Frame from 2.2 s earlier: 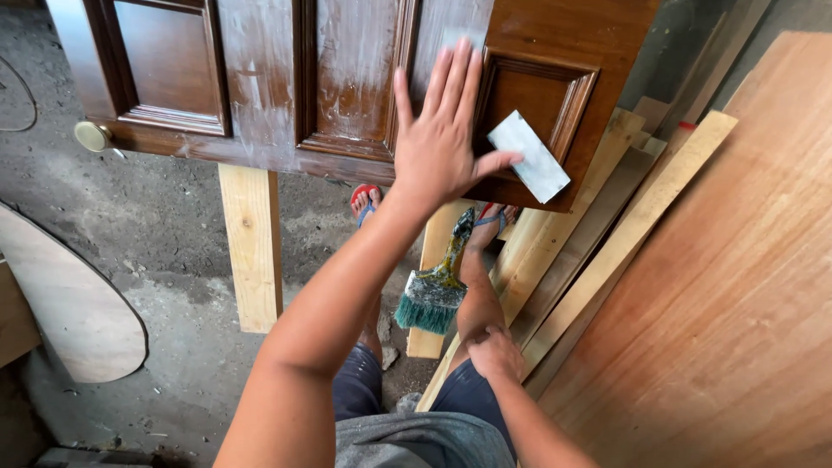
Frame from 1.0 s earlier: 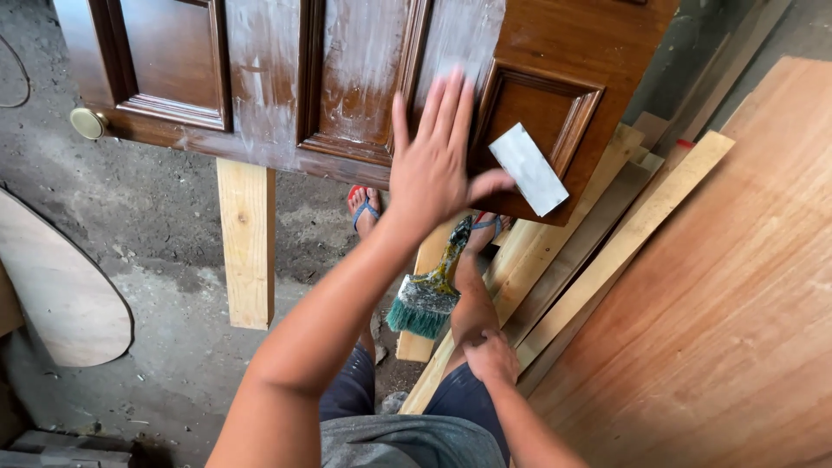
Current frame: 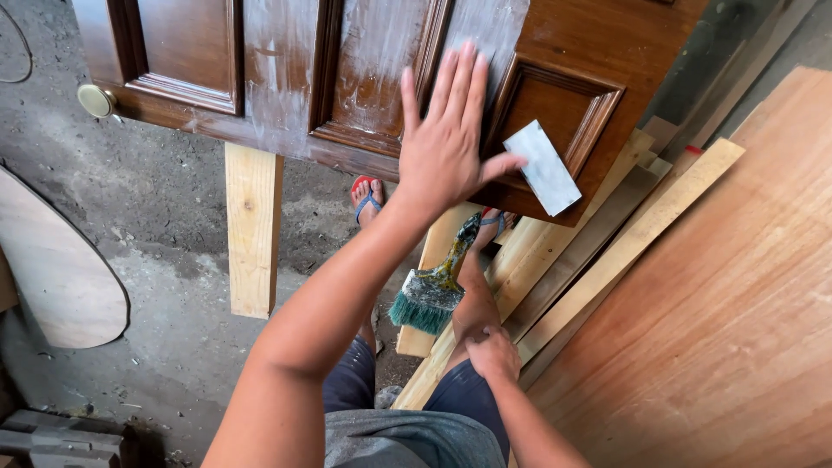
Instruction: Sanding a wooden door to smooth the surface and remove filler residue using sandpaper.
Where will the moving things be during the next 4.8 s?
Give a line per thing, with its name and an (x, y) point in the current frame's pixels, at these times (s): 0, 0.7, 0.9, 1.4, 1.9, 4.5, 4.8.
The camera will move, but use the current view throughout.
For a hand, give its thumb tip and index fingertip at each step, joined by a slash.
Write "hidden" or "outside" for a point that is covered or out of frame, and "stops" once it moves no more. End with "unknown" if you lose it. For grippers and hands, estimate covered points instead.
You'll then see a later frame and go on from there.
folded grey sandpaper piece: (465, 62) (486, 32) (459, 84) (462, 75) (379, 199) hidden (457, 106)
left hand: (531, 169)/(479, 65) (543, 136)/(496, 28) (525, 175)/(482, 71) (441, 135)/(489, 63) (357, 222)/(360, 171) outside outside/(295, 435)
right hand: (468, 339)/(485, 328) (466, 339)/(487, 317) (463, 338)/(484, 317) (461, 355)/(466, 346) (404, 195)/(422, 176) (431, 126)/(443, 116) (425, 157)/(444, 91)

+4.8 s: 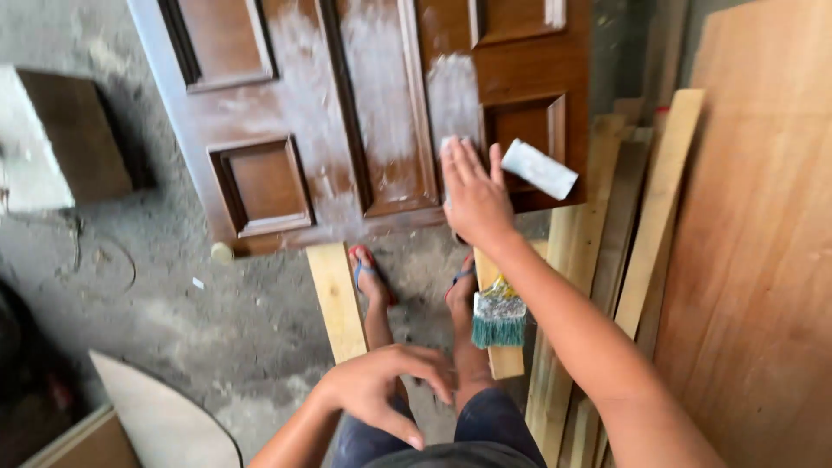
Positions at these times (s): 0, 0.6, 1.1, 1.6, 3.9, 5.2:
folded grey sandpaper piece: (456, 153) (444, 156) (443, 133) (448, 151) (451, 98) (451, 72)
left hand: (420, 444)/(447, 404) (323, 176)/(313, 158) (355, 97)/(315, 47) (349, 88)/(313, 43) (349, 93)/(314, 46) (343, 88)/(312, 42)
right hand: (450, 197)/(444, 148) (440, 184)/(432, 142) (445, 169)/(433, 128) (449, 180)/(435, 139) (443, 140)/(439, 97) (423, 121)/(437, 78)

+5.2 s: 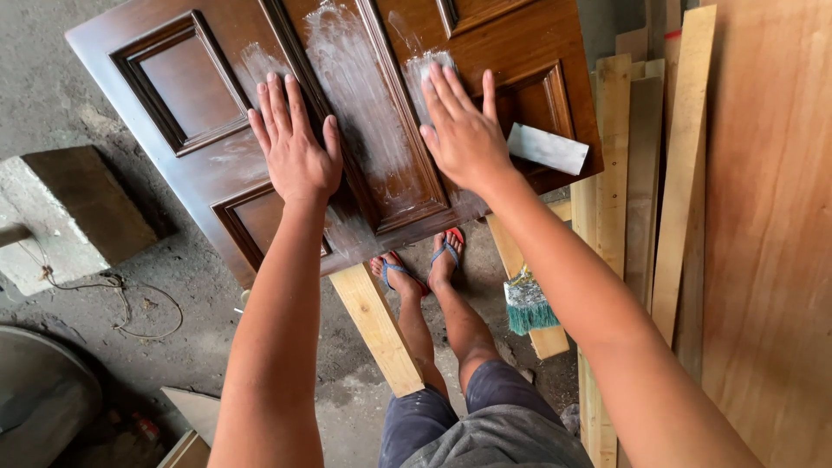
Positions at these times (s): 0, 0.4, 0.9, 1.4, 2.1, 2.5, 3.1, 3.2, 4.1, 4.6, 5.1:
folded grey sandpaper piece: (435, 75) (440, 76) (425, 92) (410, 67) (431, 112) (431, 117) (430, 119) (421, 88) (440, 101) (452, 158) (484, 188)
left hand: (330, 117)/(288, 78) (330, 118)/(288, 79) (328, 118)/(285, 80) (329, 117)/(286, 80) (329, 118)/(286, 80) (329, 118)/(286, 79) (328, 117)/(286, 78) (328, 117)/(287, 79) (331, 118)/(286, 80) (398, 255)/(376, 199) (484, 245)/(482, 197)
right hand: (418, 133)/(423, 84) (422, 132)/(425, 84) (385, 164)/(407, 78) (370, 142)/(394, 57) (394, 182)/(416, 102) (389, 182)/(413, 104) (383, 177)/(413, 102) (379, 160)/(409, 86) (388, 160)/(428, 85) (449, 186)/(445, 140) (470, 162)/(478, 142)

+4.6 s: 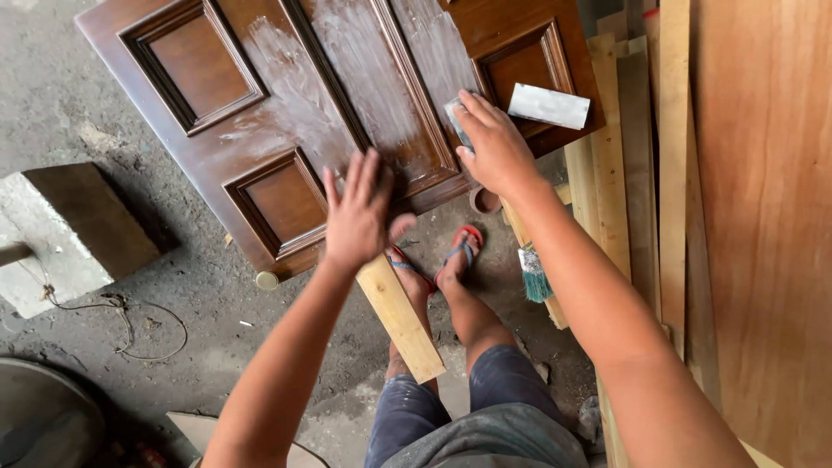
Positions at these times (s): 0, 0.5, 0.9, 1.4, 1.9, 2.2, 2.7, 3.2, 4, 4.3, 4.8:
folded grey sandpaper piece: (462, 121) (495, 149) (456, 86) (454, 56) (456, 63) (454, 67) (456, 28) (441, 69) (448, 53) (447, 47) (441, 28)
left hand: (417, 218)/(389, 168) (499, 207)/(495, 153) (459, 100)/(452, 65) (468, 103)/(457, 51) (536, 110)/(463, 49) (529, 114)/(466, 49) (523, 109)/(470, 35) (452, 106)/(456, 57) (454, 100)/(469, 44) (453, 97)/(469, 44) (450, 64)/(468, 29)
right hand: (460, 150)/(453, 103) (478, 125)/(485, 105) (587, 52)/(590, 26) (614, 264)/(616, 249) (574, 340)/(584, 326) (551, 339)/(567, 327) (551, 327)/(574, 316) (549, 330)/(569, 321) (549, 326)/(571, 316) (547, 327)/(566, 318) (547, 331)/(566, 323)

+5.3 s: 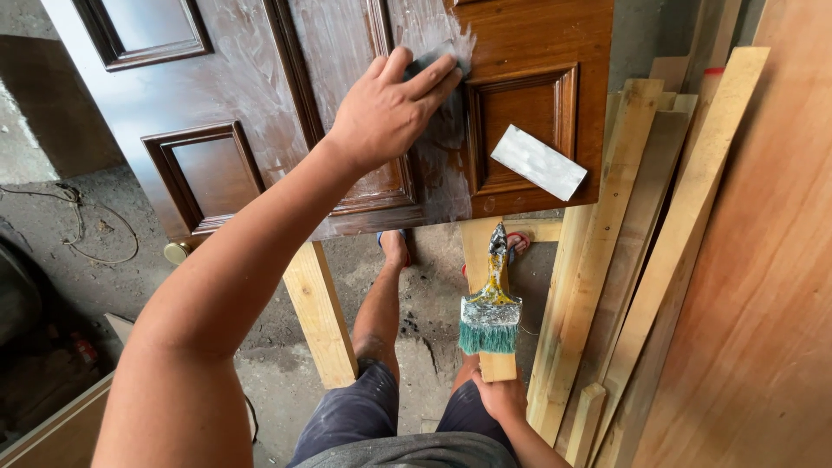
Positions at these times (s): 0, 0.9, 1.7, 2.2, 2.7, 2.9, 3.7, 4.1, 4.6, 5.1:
folded grey sandpaper piece: (432, 68) (437, 55) (435, 49) (436, 57) (436, 65) (439, 59) (428, 64) (424, 31) (423, 29) (430, 70)
left hand: (433, 101)/(463, 66) (434, 92)/(467, 59) (428, 99)/(465, 67) (426, 97)/(462, 68) (427, 100)/(459, 74) (429, 97)/(463, 70) (423, 102)/(455, 67) (430, 81)/(450, 25) (433, 67)/(446, 13) (427, 108)/(454, 50)
right hand: (472, 371)/(494, 367) (473, 374)/(489, 382) (474, 373)/(495, 371) (473, 371)/(498, 362) (473, 372)/(494, 367) (473, 371)/(497, 365) (473, 372)/(496, 363) (479, 370)/(502, 361) (486, 370)/(508, 342) (487, 369)/(504, 348)

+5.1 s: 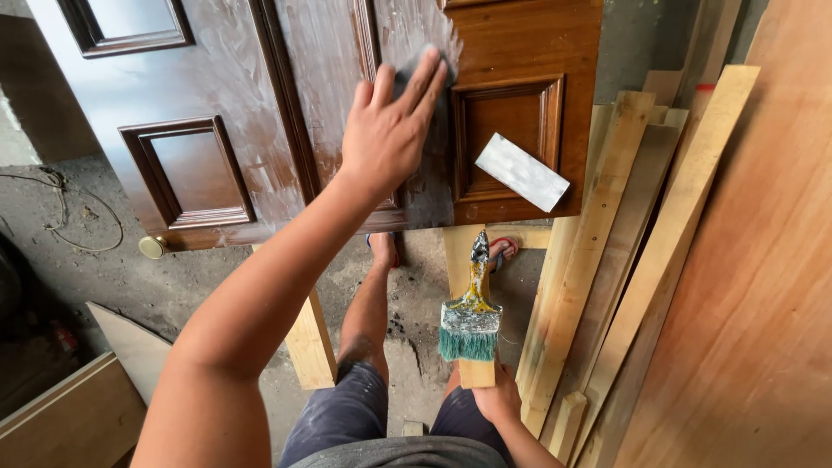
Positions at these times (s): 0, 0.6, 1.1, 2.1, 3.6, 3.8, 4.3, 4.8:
folded grey sandpaper piece: (419, 73) (434, 57) (441, 59) (438, 45) (423, 27) (415, 87) (415, 21) hidden
left hand: (415, 111)/(443, 55) (441, 99)/(455, 45) (451, 90)/(445, 35) (448, 86)/(441, 28) (427, 78)/(428, 16) (428, 117)/(424, 61) (502, 78)/outside (511, 85)/outside
right hand: (468, 374)/(487, 354) (458, 370)/(493, 364) (467, 375)/(484, 352) (460, 385)/(480, 372) (461, 381)/(496, 343) (462, 379)/(499, 338) (468, 380)/(500, 339) (466, 378)/(490, 356)

